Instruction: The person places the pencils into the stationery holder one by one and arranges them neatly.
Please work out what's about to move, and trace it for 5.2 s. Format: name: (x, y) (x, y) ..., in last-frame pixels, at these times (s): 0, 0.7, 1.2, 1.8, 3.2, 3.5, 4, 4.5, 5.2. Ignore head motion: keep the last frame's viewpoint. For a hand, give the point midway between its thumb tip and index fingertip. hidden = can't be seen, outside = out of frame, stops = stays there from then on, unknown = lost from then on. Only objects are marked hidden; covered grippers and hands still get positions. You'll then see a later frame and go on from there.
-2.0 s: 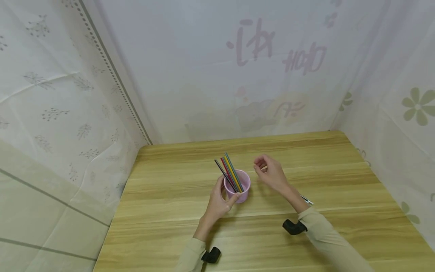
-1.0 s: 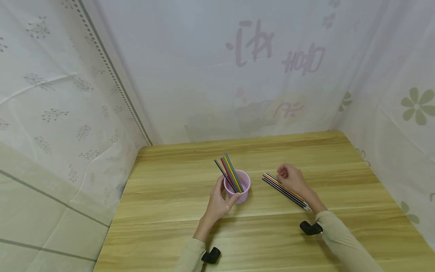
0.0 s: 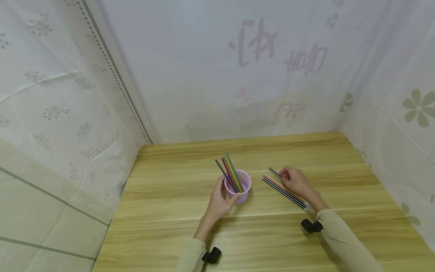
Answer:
dark striped pencil: (288, 184) (273, 170) (260, 163) (242, 156) (233, 174) stops
right hand: (278, 178) (265, 166) (253, 157) (237, 150) (238, 165) (250, 162) (266, 167) (274, 174) (278, 183)

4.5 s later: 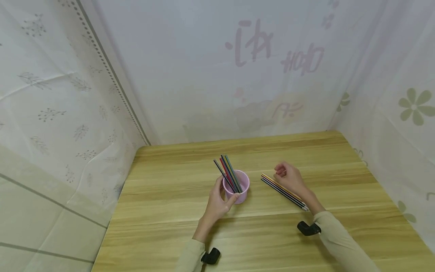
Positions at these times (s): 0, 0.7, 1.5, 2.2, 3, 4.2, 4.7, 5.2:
yellow pencil: (284, 189) (283, 188) (276, 177) (262, 167) (250, 154) (235, 174) stops
right hand: (272, 174) (276, 182) (270, 175) (255, 167) (245, 151) (233, 164) (242, 162) (257, 164)

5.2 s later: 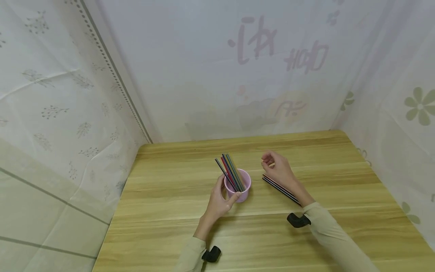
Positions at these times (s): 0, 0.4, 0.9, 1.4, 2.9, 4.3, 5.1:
red striped pencil: (284, 190) (284, 190) (284, 190) (284, 186) (261, 164) (237, 167) (235, 171)
right hand: (259, 162) (267, 170) (271, 179) (275, 182) (254, 158) (230, 162) (248, 162)

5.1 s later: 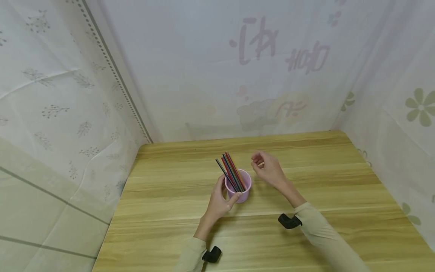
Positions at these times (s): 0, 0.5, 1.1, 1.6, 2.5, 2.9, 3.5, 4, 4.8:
black striped pencil: (285, 192) (285, 192) (285, 192) (285, 192) (282, 186) (272, 175) (249, 155) (237, 162) (227, 172)
right hand: (248, 162) (265, 168) (275, 180) (276, 185) (272, 182) (262, 169) (243, 149) (230, 155) (227, 168)

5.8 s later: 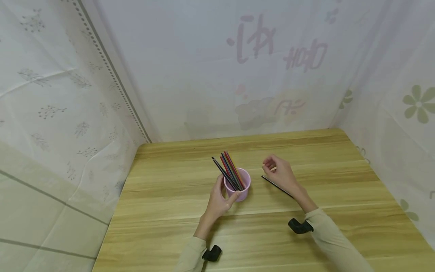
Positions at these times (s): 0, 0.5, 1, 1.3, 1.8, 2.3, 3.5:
dark striped pencil: (283, 190) (283, 190) (281, 191) (280, 191) (278, 183) (267, 169) (236, 161)
right hand: (260, 166) (270, 178) (272, 188) (271, 189) (269, 178) (257, 163) (230, 156)

